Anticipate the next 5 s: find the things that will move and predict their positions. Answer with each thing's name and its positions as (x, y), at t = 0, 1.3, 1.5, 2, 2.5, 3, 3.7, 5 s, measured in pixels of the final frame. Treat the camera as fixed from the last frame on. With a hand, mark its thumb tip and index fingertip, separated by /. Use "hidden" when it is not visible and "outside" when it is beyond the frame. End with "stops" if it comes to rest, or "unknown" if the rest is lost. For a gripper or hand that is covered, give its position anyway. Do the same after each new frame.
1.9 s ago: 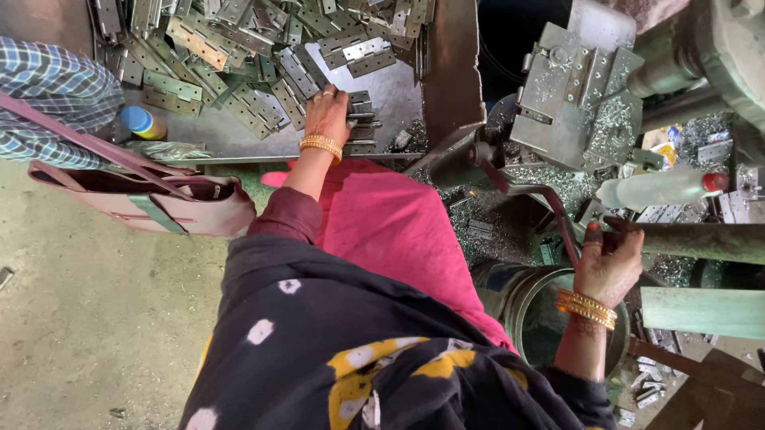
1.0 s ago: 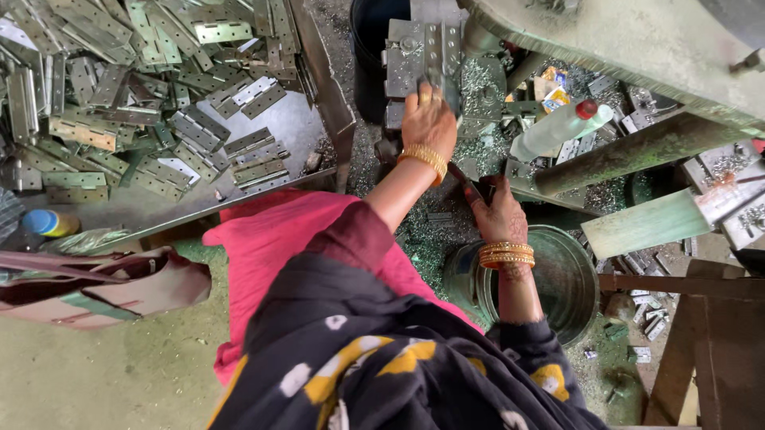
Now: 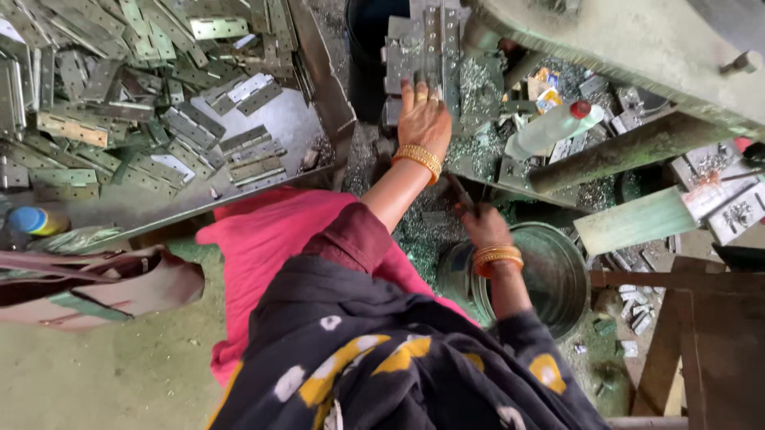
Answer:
bent metal lever handle: (459, 191) (463, 197) (462, 193) (462, 191) (458, 211) (457, 192) (451, 201) (452, 177)
steel hinge: (439, 72) (441, 123) (461, 105) (437, 109) (436, 88) (432, 65) (427, 47) (435, 59)
left hand: (436, 115)/(430, 113) (429, 155)/(428, 140) (458, 125)/(467, 113) (437, 141)/(431, 140) (441, 126)/(436, 128) (433, 113)/(427, 114) (437, 95)/(434, 94) (256, 167)/(256, 159)
right hand: (456, 217)/(467, 218) (477, 192)/(507, 178) (474, 184)/(501, 171) (465, 198)/(487, 186) (457, 221)/(461, 221) (456, 224)/(463, 230) (445, 223)/(461, 223) (484, 180)/(501, 171)

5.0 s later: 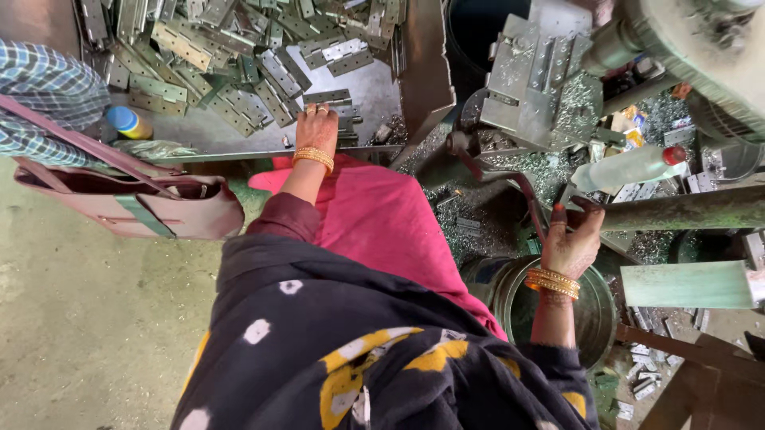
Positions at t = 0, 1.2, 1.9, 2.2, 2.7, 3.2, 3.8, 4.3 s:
bent metal lever handle: (528, 193) (527, 215) (519, 216) (515, 215) (523, 215) (510, 210) (513, 219) (538, 220)
steel hinge: (551, 66) (551, 66) (556, 60) (566, 40) (575, 32) (571, 23) (589, 16) (582, 29)
steel hinge: (329, 117) (535, 128) (540, 108) (546, 90) (553, 81) (549, 69) (564, 59) (570, 117)
left hand: (332, 123)/(334, 116) (526, 166)/(515, 148) (532, 145)/(522, 134) (534, 130)/(527, 124) (537, 124)/(526, 122) (526, 122)/(519, 112) (545, 103)/(535, 97) (558, 137)/(568, 128)
right hand: (562, 206)/(582, 203) (526, 227)/(556, 218) (525, 229)/(529, 236) (523, 225)/(534, 239) (516, 239)/(522, 236) (510, 229)/(519, 237) (510, 234)/(527, 236) (567, 215)/(580, 211)

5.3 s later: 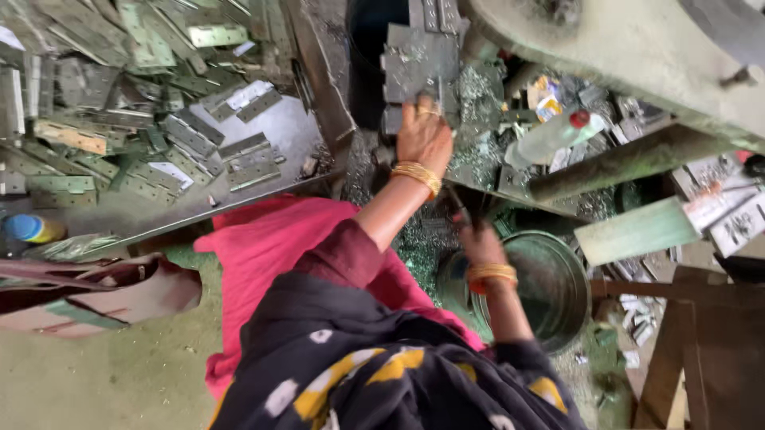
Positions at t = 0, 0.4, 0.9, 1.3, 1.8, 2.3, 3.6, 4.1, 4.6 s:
bent metal lever handle: (457, 203) (460, 202) (462, 179) (465, 192) (460, 174) (473, 187) (464, 193) (462, 185) (456, 208)
steel hinge: (438, 100) (439, 81) (442, 40) (432, 47) (446, 52) (446, 52) (446, 52) (443, 27) (439, 11)
steel hinge: hidden hidden (254, 159) (254, 159) (256, 166) (338, 146) (444, 104) (441, 79) (437, 62)
left hand: (447, 119)/(439, 121) (441, 109)/(435, 111) (438, 101)/(431, 99) (436, 90)/(437, 72) (248, 165)/(246, 163) (341, 167)/(323, 148) (442, 134)/(433, 135) (443, 118)/(437, 118) (439, 97)/(434, 94)
right hand: (459, 213)/(471, 209) (460, 212)/(471, 213) (466, 217)/(484, 213) (478, 214)/(484, 205) (496, 171)/(521, 163) (414, 192)/(423, 171) (461, 221)/(475, 206) (461, 220)/(474, 224) (462, 224)/(476, 221)

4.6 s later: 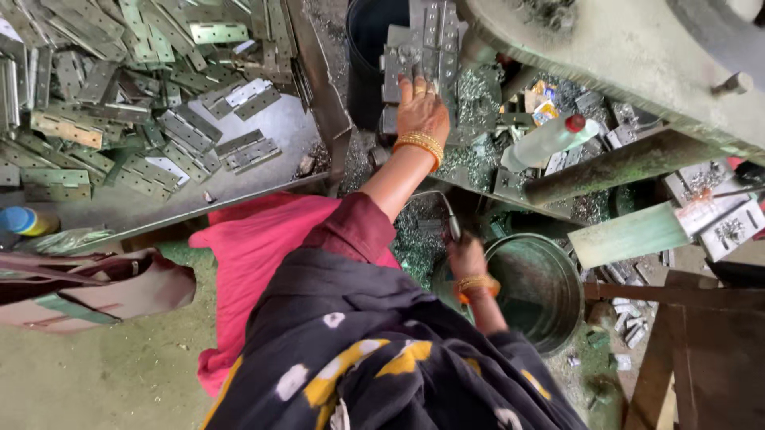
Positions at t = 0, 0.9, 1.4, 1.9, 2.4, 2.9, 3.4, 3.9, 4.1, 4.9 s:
bent metal lever handle: (451, 215) (469, 199) (466, 194) (453, 214) (457, 202) (464, 193) (451, 206) (451, 194) (449, 189) (479, 218)
steel hinge: (438, 72) (452, 142) (445, 116) (443, 99) (445, 82) (444, 70) (435, 54) (337, 117) (240, 150) (330, 162)
steel hinge: (252, 155) (252, 155) (252, 155) (252, 155) (252, 155) (252, 155) (252, 155) (252, 155) (261, 151) (316, 174)
left hand: (437, 106)/(432, 103) (436, 146)/(448, 135) (442, 144)/(432, 136) (447, 135)/(438, 129) (446, 118)/(440, 114) (446, 111)/(436, 115) (443, 98)/(432, 90) (340, 127)/(339, 109) (253, 148)/(249, 135) (341, 178)/(334, 160)
right hand: (457, 231)/(470, 229) (482, 190)/(509, 180) (465, 204)/(490, 197) (452, 228)/(466, 221) (458, 224)/(467, 225) (461, 224)/(464, 224) (458, 224)/(464, 228) (496, 204)/(503, 198) (500, 193)/(505, 193) (351, 205)/(356, 168)

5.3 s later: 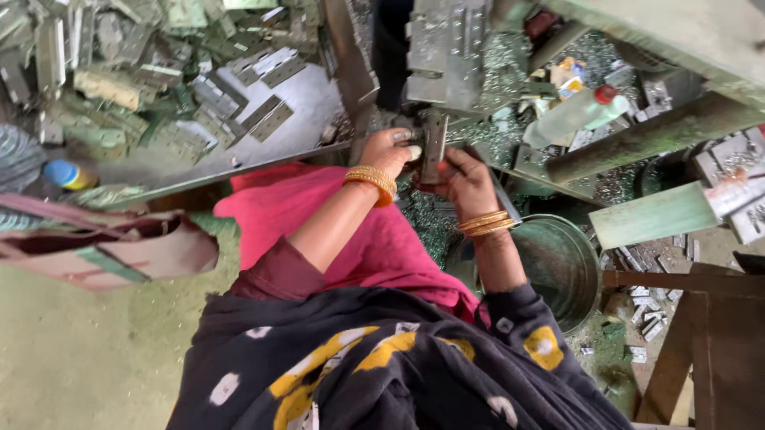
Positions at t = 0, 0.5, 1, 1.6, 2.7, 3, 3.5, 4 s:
bent metal lever handle: (493, 182) (493, 182) (493, 182) (479, 176) (473, 189) (477, 176) (467, 195) (502, 141)
steel hinge: (434, 146) (473, 31) (473, 31) (473, 31) (472, 5) (472, 1) outside outside
steel hinge: (404, 139) (451, 123) (452, 134) (461, 91) (464, 59) (464, 49) (462, 38) (470, 81)
left hand: (420, 147)/(421, 135) (450, 126)/(447, 124) (447, 133)/(448, 132) (458, 127)/(451, 127) (461, 102)/(455, 100) (454, 91)/(448, 90) (459, 79)/(452, 78) (459, 118)/(458, 102)
right hand: (438, 164)/(432, 145) (460, 150)/(468, 127) (470, 150)/(468, 131) (475, 203)/(488, 185) (474, 207)/(481, 205) (471, 211)/(479, 209) (474, 219)/(479, 217) (501, 177)/(519, 147)

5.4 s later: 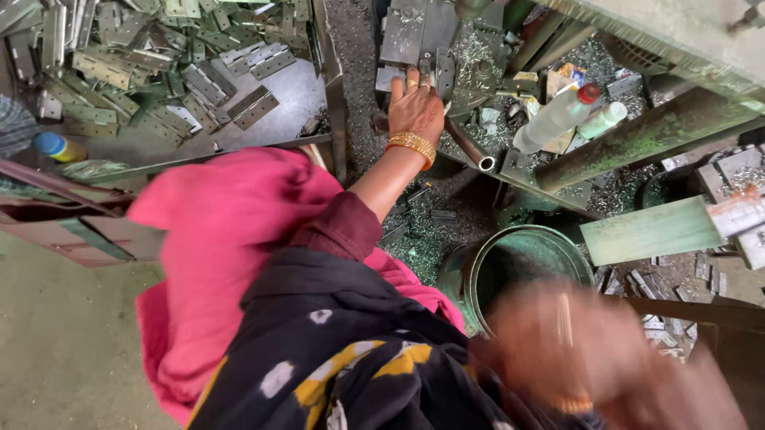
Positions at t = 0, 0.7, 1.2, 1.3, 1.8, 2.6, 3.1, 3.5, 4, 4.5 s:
bent metal lever handle: (464, 141) (447, 191) (457, 195) (465, 185) (461, 184) (462, 144) (466, 141) (471, 142) (466, 172) (462, 185)
steel hinge: (435, 74) (438, 76) (446, 60) (448, 53) (451, 24) (446, 29) (446, 29) (446, 29) (446, 29) (447, 18)
steel hinge: (252, 107) (252, 107) (252, 107) (252, 107) (252, 107) (264, 108) (278, 109) (280, 95) (437, 90) (440, 65)
left hand: (431, 97)/(428, 101) (438, 109)/(430, 114) (448, 95)/(440, 97) (447, 94)/(436, 97) (446, 72)/(439, 69) (256, 104)/(252, 98) (289, 107)/(290, 101) (293, 105)/(294, 105) (450, 119)/(448, 99) (453, 96)/(441, 94)
right hand: (531, 324)/(504, 290) (450, 222)/(459, 207) (454, 214)/(467, 213) (457, 213)/(467, 215) (460, 210)/(471, 211) (495, 142)/(507, 143) (487, 139)/(502, 140) (476, 147)/(497, 144) (463, 169)/(488, 161) (459, 200)/(474, 193)

